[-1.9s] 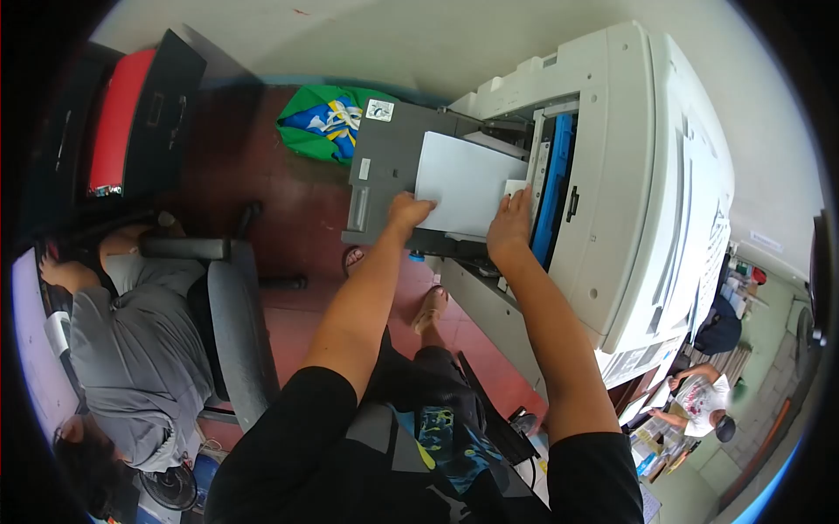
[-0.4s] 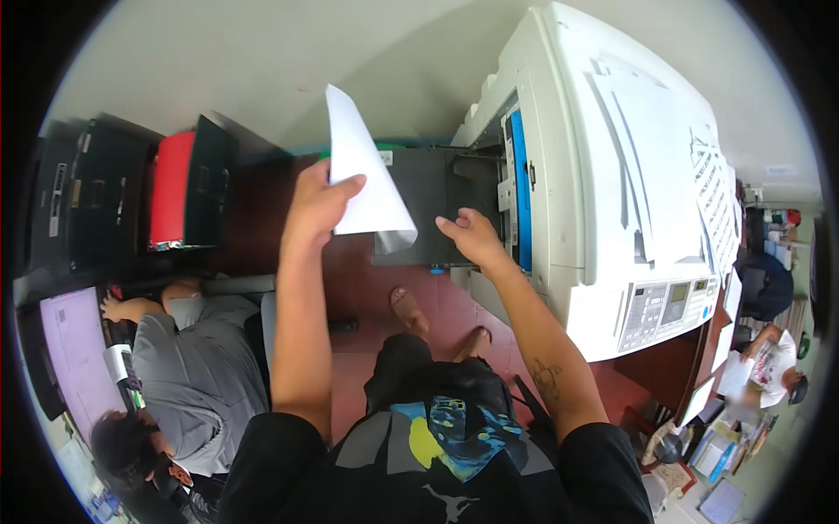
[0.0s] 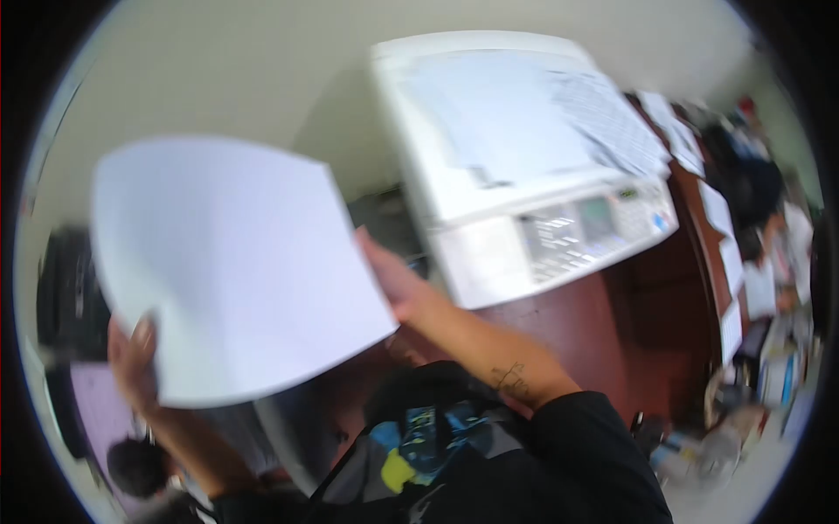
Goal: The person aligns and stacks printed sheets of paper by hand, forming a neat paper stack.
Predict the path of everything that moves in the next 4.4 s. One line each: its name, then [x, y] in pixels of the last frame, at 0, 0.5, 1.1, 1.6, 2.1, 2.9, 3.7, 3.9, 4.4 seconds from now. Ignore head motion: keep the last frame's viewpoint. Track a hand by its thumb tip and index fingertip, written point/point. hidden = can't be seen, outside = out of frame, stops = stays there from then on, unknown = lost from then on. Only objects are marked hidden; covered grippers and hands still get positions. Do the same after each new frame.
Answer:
stack of blank white paper: [236, 269] [676, 379] [732, 315] [745, 254] [750, 227] [736, 189] [731, 202] [729, 198] [727, 207]
left hand: [141, 329]/[139, 300] [605, 417]/[587, 333] [718, 295]/[718, 287] [741, 260]/[743, 250] [739, 223]/[731, 207] [727, 183]/[720, 169] [720, 197]/[712, 185] [721, 200]/[715, 189] [715, 193]/[710, 189]
right hand: [356, 231]/[315, 253] [710, 402]/[708, 358] [741, 361]/[737, 334] [754, 277]/[744, 252] [766, 245]/[755, 225] [750, 205]/[740, 197] [746, 214]/[737, 208] stops

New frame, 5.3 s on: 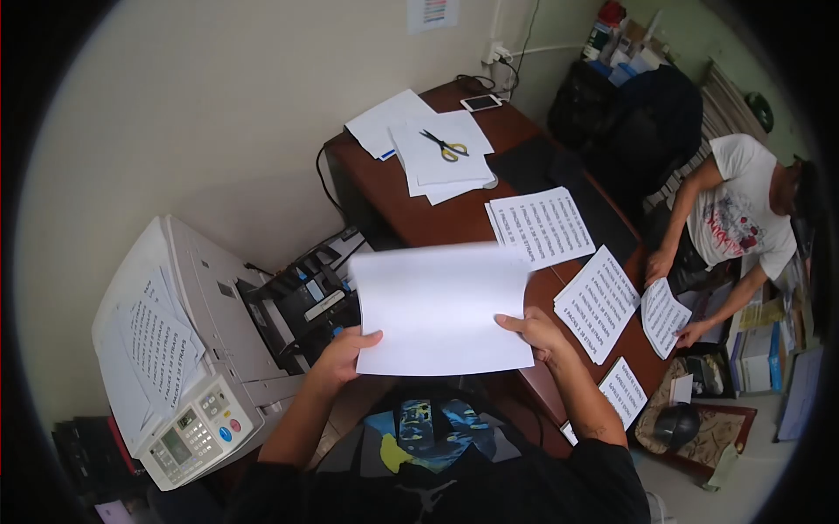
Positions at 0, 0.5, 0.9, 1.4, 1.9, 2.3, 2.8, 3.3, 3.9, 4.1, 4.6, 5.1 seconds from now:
stack of blank white paper: [442, 312] [441, 311] [441, 300] [487, 318] [492, 334] [490, 334] [490, 317] [488, 318] [531, 293] [533, 297] [515, 299] [444, 294]
left hand: [376, 326]/[388, 320] [409, 320]/[404, 304] [373, 314]/[379, 291] [435, 330]/[442, 310] [456, 319]/[452, 303] [472, 320]/[466, 310] [457, 306]/[455, 306] [472, 321]/[465, 309] [487, 297]/[489, 271] [498, 294]/[494, 264] [472, 305]/[469, 282] [413, 311]/[413, 306]
right hand: [504, 306]/[496, 310] [477, 322]/[486, 317] [498, 325]/[494, 313] [529, 347]/[527, 335] [522, 348]/[524, 342] [512, 343]/[517, 337] [526, 333]/[533, 326] [502, 324]/[510, 325] [566, 326]/[577, 315] [561, 322]/[577, 310] [547, 315]/[556, 303] [506, 290]/[496, 296]

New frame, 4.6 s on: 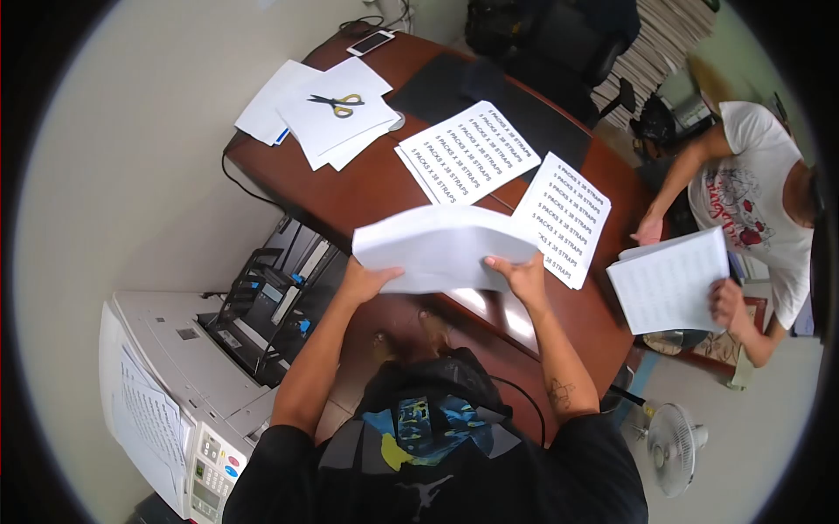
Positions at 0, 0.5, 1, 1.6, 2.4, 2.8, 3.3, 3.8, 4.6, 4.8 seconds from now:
stack of blank white paper: [446, 250] [371, 266] [391, 270] [398, 277] [398, 266] [391, 271] [389, 251] [393, 262] [476, 219] [474, 232]
left hand: [399, 271]/[390, 245] [346, 294]/[348, 286] [301, 287]/[351, 285] [374, 304]/[380, 285] [369, 269]/[364, 262] [367, 264]/[370, 264] [356, 268]/[363, 258] [360, 267]/[365, 253] [432, 253]/[416, 212] [438, 245]/[424, 213]
right hand: [487, 259]/[496, 241] [434, 242]/[429, 248] [426, 287]/[424, 274] [431, 275]/[432, 268] [422, 251]/[427, 237] [419, 261]/[419, 246] [422, 250]/[424, 237] [420, 248]/[423, 250] [501, 259]/[512, 240] [498, 253]/[512, 236]

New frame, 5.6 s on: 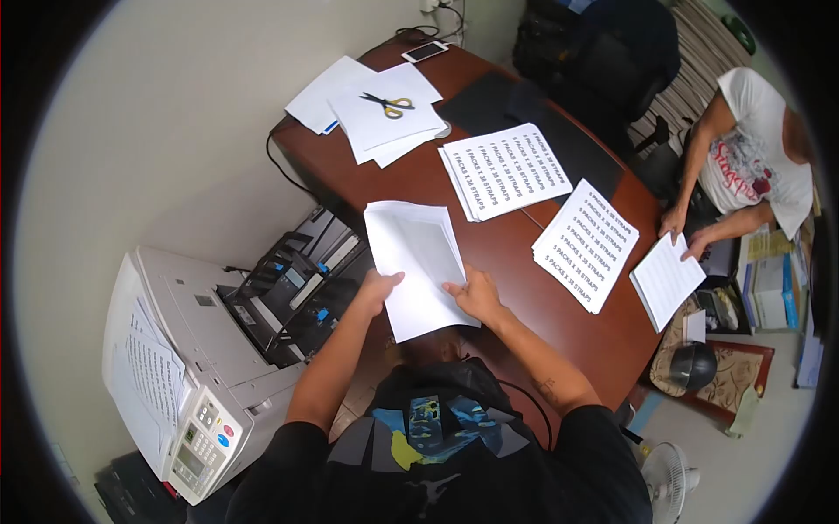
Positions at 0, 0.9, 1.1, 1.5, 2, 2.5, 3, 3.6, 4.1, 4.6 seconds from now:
stack of blank white paper: [419, 269] [432, 264] [420, 261] [425, 254] [433, 227] [504, 238] [481, 234] [440, 255] [455, 283] [447, 266]
left hand: [403, 271]/[400, 267] [399, 258]/[393, 251] [402, 255]/[392, 246] [401, 239]/[403, 236] [394, 249]/[401, 236] [471, 247]/[460, 219] [422, 247]/[430, 217] [396, 269]/[410, 253] [424, 293]/[432, 287] [419, 284]/[426, 273]
right hand: [447, 287]/[455, 269] [452, 258]/[454, 247] [438, 275]/[446, 262] [452, 264]/[460, 258] [483, 258]/[479, 248] [523, 263]/[536, 247] [510, 247]/[515, 230] [508, 252]/[519, 225] [481, 290]/[480, 280] [476, 285]/[468, 272]

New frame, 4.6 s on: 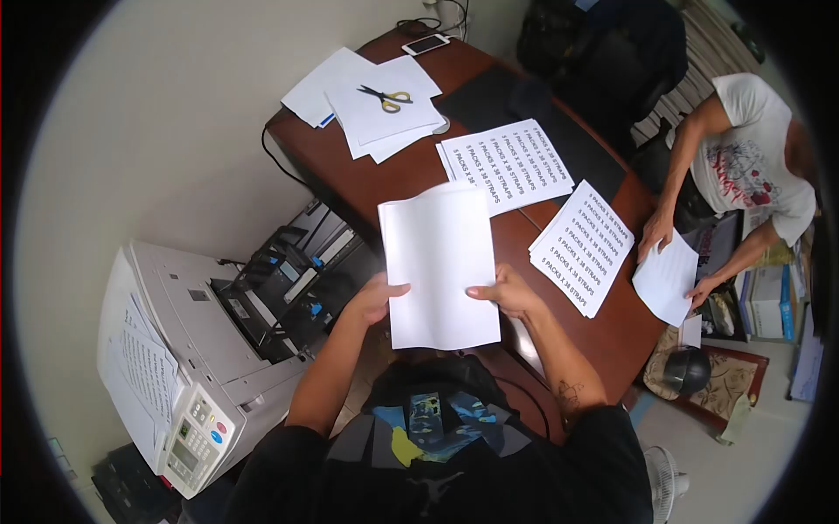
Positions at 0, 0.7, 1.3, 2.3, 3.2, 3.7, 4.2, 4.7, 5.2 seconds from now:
stack of blank white paper: [440, 269] [451, 270] [437, 266] [432, 263] [423, 271] [495, 197] [498, 236] [472, 246] [449, 272]
left hand: [412, 286]/[419, 274] [421, 282]/[411, 265] [406, 257]/[409, 254] [408, 295]/[395, 283] [386, 287]/[397, 280] [450, 245]/[446, 229] [468, 251]/[457, 224] [444, 264]/[439, 244] [430, 280]/[418, 270]
right hand: [469, 290]/[462, 275] [475, 260]/[481, 248] [470, 257]/[463, 252] [441, 291]/[447, 288] [465, 289]/[464, 290] [520, 258]/[526, 239] [521, 257]/[537, 240] [501, 252]/[502, 243] [466, 260]/[464, 246]

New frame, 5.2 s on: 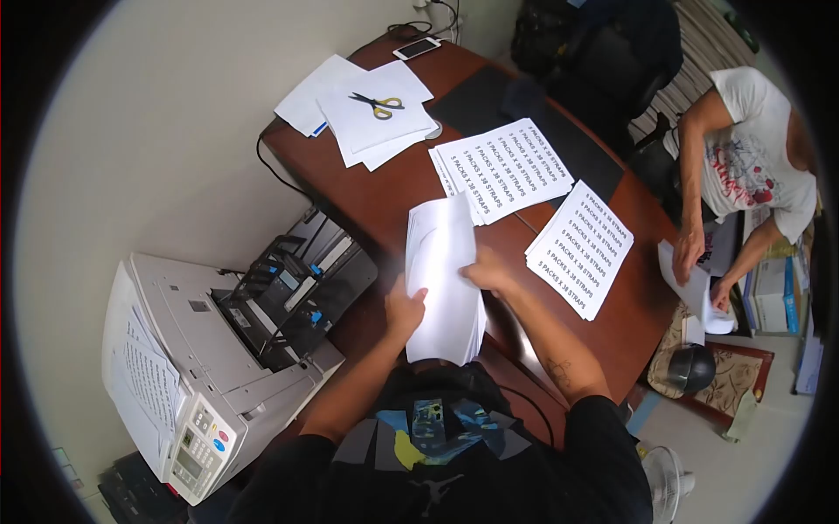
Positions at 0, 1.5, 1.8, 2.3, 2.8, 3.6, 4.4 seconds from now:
stack of blank white paper: [443, 279] [498, 246] [495, 251] [485, 253] [395, 255] [382, 262] [419, 266]
left hand: [424, 288]/[412, 277] [461, 268]/[442, 224] [461, 267]/[444, 230] [452, 278]/[443, 251] [338, 299]/[366, 275] [364, 292]/[360, 293] [383, 282]/[380, 257]
right hand: [460, 267]/[458, 253] [524, 271]/[549, 240] [515, 273]/[537, 247] [505, 269]/[515, 253] [424, 239]/[428, 239] [382, 211]/[402, 190] [489, 276]/[478, 255]

